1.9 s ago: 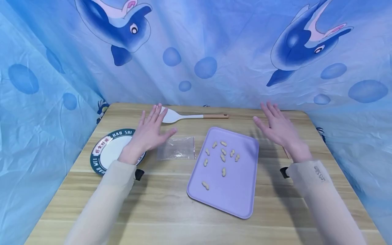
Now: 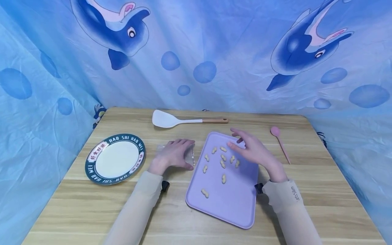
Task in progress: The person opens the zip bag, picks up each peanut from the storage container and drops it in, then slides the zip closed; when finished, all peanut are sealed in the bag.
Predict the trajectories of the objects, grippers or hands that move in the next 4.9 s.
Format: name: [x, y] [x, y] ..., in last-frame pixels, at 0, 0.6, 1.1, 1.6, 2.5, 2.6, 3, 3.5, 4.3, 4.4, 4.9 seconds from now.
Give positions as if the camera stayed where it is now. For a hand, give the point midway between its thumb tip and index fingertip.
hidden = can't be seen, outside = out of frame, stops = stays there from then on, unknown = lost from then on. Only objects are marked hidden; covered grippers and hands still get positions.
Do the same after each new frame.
clear plastic zip bag: [186, 156] [187, 153] [187, 154] [187, 153] [193, 150] [195, 148] [201, 148] [204, 147] [202, 152] [200, 152] [194, 157]
left hand: [190, 155] [190, 156] [189, 157] [190, 158] [195, 154] [197, 154] [206, 155] [208, 156] [211, 158] [211, 157] [201, 152]
right hand: [227, 137] [227, 139] [227, 140] [226, 141] [223, 143] [221, 143] [215, 147] [208, 155] [208, 161] stops

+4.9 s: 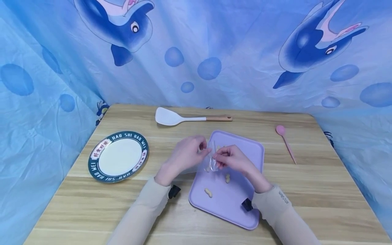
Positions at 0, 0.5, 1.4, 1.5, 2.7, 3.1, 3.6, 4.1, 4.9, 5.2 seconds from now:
clear plastic zip bag: [205, 163] [202, 159] [195, 163] [195, 163] [195, 161] [195, 157] [192, 159] stops
left hand: [205, 151] [202, 154] [198, 155] [198, 155] [194, 155] [189, 155] [184, 157] [182, 159] [181, 156] [181, 154]
right hand: [211, 160] [205, 154] [196, 158] [195, 159] [197, 154] [199, 154] [201, 156] stops

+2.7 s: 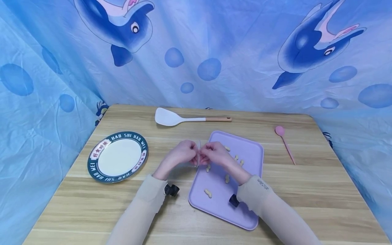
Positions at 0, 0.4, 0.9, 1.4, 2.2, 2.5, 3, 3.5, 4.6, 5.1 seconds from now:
left hand: [193, 155] [189, 155] [184, 157] [182, 159] [181, 156] [180, 154] [188, 148] [198, 156] stops
right hand: [196, 154] [198, 154] [200, 156] [203, 157] [203, 158] [201, 159] [200, 159] [199, 157] [203, 158] [220, 148]

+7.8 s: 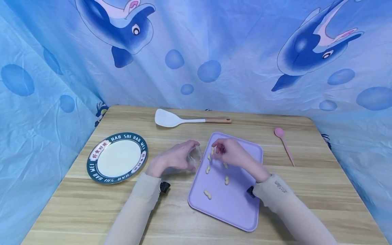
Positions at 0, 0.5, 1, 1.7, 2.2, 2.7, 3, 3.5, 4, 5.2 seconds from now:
peanut in shell: [213, 151] [202, 153] [200, 155] hidden hidden hidden hidden hidden hidden hidden
peanut in shell: [235, 160] [235, 160] [235, 160] [235, 160] [235, 160] [235, 160] [236, 159] [236, 159] [232, 156] [199, 155]
right hand: [209, 154] [198, 157] [196, 158] [203, 155] [222, 149] [233, 157] [232, 162] [232, 163] [229, 159] [194, 157]

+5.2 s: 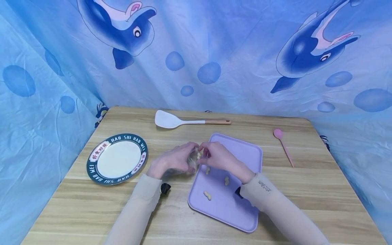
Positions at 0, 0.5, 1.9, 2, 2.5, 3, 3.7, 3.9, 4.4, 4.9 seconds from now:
peanut in shell: [226, 151] [226, 151] [226, 151] [226, 151] [226, 150] [220, 148] [201, 154] [199, 156] hidden hidden
right hand: [195, 158] [194, 159] [223, 149] [223, 150] [223, 152] [216, 149] [198, 156] [196, 158] [194, 158] [197, 156]

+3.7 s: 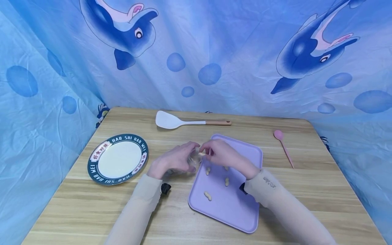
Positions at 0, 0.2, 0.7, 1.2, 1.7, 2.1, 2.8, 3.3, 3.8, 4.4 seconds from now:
peanut in shell: [226, 160] [226, 160] [226, 160] [226, 160] [226, 160] [226, 160] [226, 160] [227, 159] [224, 154] [211, 152]
right hand: [199, 156] [196, 158] [194, 159] [198, 156] [215, 151] [224, 158] [223, 162] [223, 162] [220, 156] [206, 154]

